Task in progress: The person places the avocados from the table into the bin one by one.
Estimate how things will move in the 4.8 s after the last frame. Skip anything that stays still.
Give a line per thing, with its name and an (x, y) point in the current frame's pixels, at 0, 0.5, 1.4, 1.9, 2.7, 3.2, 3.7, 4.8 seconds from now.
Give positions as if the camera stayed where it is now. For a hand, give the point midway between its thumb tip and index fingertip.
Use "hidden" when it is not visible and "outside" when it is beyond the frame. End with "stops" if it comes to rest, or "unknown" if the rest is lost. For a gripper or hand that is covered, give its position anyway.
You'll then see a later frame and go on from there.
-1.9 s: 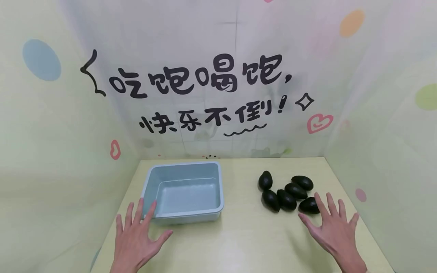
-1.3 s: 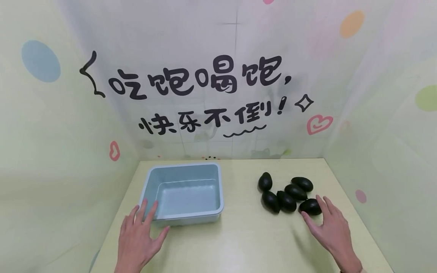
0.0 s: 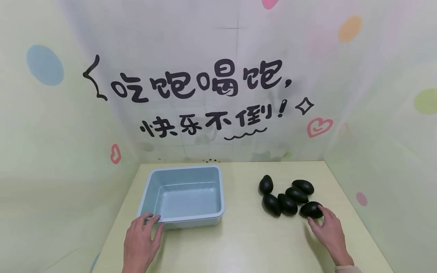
dark avocado: (312, 210) (311, 211) (311, 211) (311, 212) (314, 208) (311, 206) (300, 200) (272, 192)
right hand: (308, 212) (309, 210) (306, 209) (308, 211) (308, 207) (304, 204) (296, 198) (267, 191)

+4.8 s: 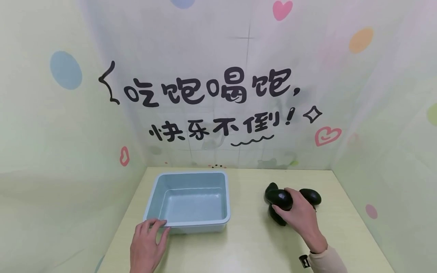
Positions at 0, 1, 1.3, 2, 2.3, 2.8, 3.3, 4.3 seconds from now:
dark avocado: (279, 199) (262, 197) (254, 196) (239, 189) (230, 189) (217, 192) (208, 187) (206, 202)
right hand: (274, 197) (256, 196) (249, 195) (232, 188) (222, 188) (210, 193) (201, 188) (201, 203)

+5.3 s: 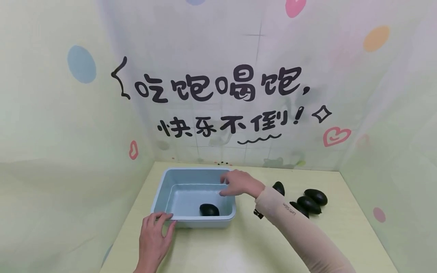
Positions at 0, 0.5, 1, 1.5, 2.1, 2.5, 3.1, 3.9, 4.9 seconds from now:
right hand: (215, 188) (231, 186) (243, 188) (253, 194) (265, 199) (270, 202) (271, 206) (270, 208) (271, 201)

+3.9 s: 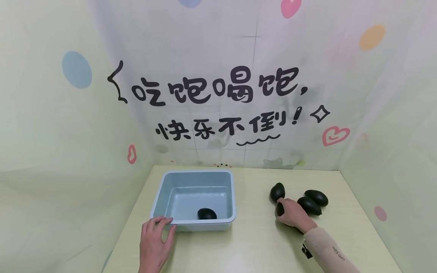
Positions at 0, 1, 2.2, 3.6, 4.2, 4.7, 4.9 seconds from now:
dark avocado: (283, 212) (284, 205) (275, 197) (264, 184) (253, 180) (248, 180) (247, 180)
right hand: (271, 209) (271, 202) (263, 194) (252, 181) (240, 178) (236, 178) (235, 178)

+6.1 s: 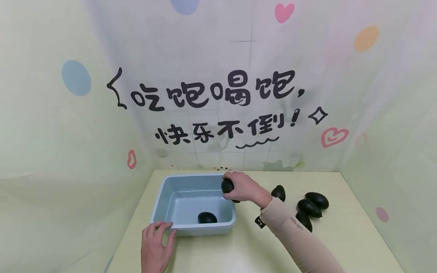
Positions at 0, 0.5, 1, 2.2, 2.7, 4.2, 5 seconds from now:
dark avocado: (229, 189) (222, 191) (218, 201) (220, 213) stops
right hand: (217, 186) (209, 189) (204, 200) (213, 191) (223, 187) (252, 201) (280, 199)

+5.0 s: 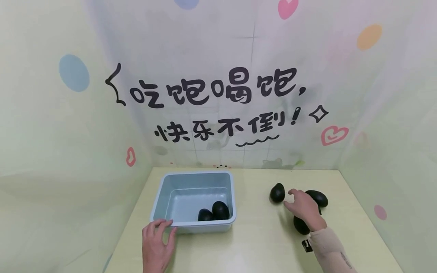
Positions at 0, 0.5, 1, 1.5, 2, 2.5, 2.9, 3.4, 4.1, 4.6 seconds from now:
dark avocado: (301, 224) (301, 224) (301, 224) (299, 218) (300, 217) (301, 212) (300, 207) (302, 208) (301, 206) (297, 202)
right hand: (280, 198) (290, 201) (291, 206) (290, 214) (292, 214) (292, 208) (293, 204) (293, 203) (293, 202) (289, 198)

